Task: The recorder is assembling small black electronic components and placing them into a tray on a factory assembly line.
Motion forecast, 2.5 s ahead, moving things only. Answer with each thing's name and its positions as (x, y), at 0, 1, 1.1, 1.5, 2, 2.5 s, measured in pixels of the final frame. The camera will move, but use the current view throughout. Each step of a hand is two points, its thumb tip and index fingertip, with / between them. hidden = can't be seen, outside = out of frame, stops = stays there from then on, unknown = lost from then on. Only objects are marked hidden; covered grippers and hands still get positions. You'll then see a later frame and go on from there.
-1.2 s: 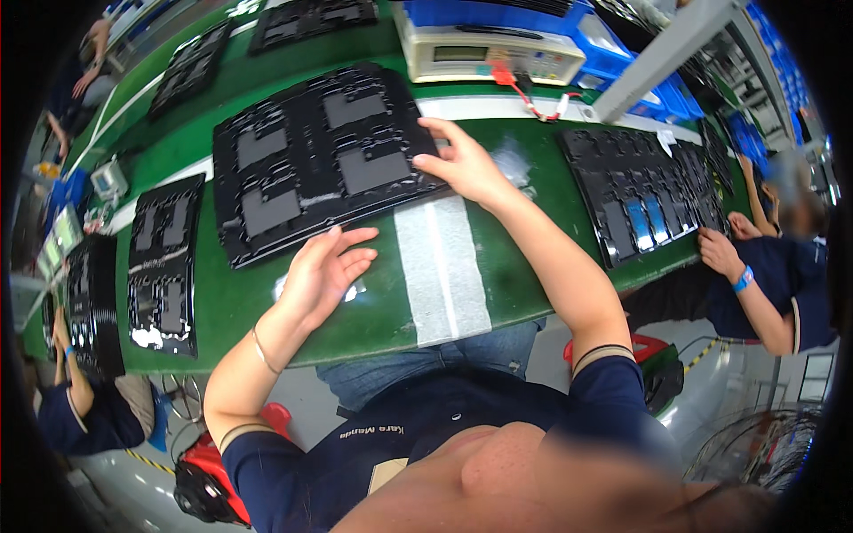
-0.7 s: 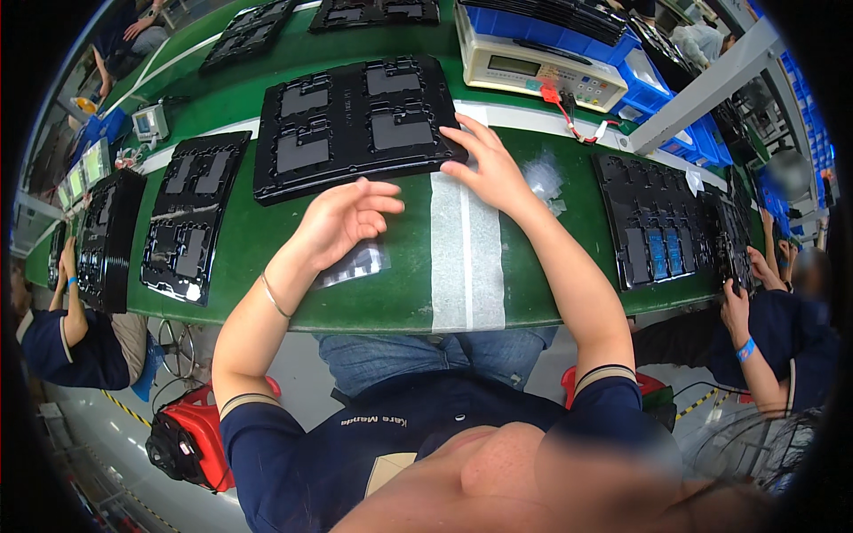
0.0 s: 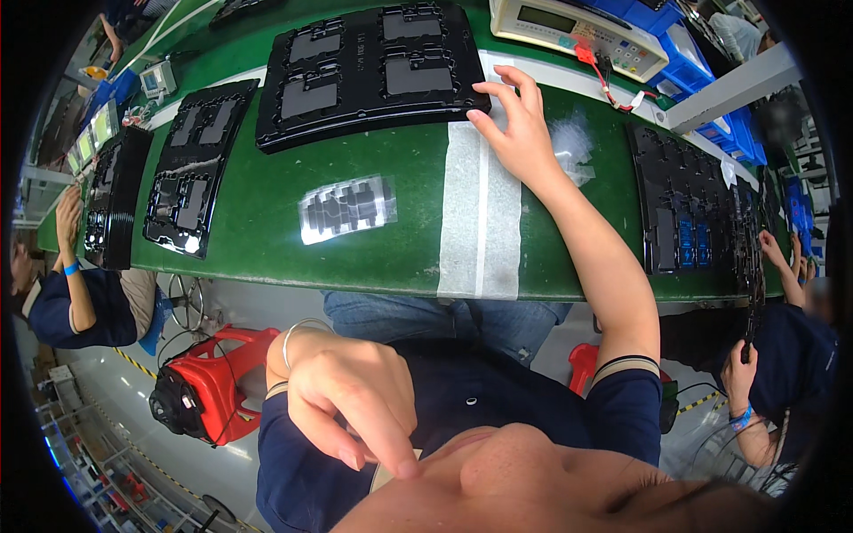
clear film sheet with small black pieces: (346, 209) (331, 206) (329, 205) (323, 201) (362, 211) (414, 222)
left hand: (360, 470)/(422, 476) (311, 203)/(308, 180) (311, 196)/(306, 180) (301, 181)/(299, 175) (353, 182)/(352, 175) (423, 208)/(428, 193)
right hand: (474, 117)/(480, 88) (444, 145)/(449, 128) (444, 147)/(447, 131) (439, 154)/(437, 142) (421, 212)/(398, 184) (471, 243)/(466, 225)

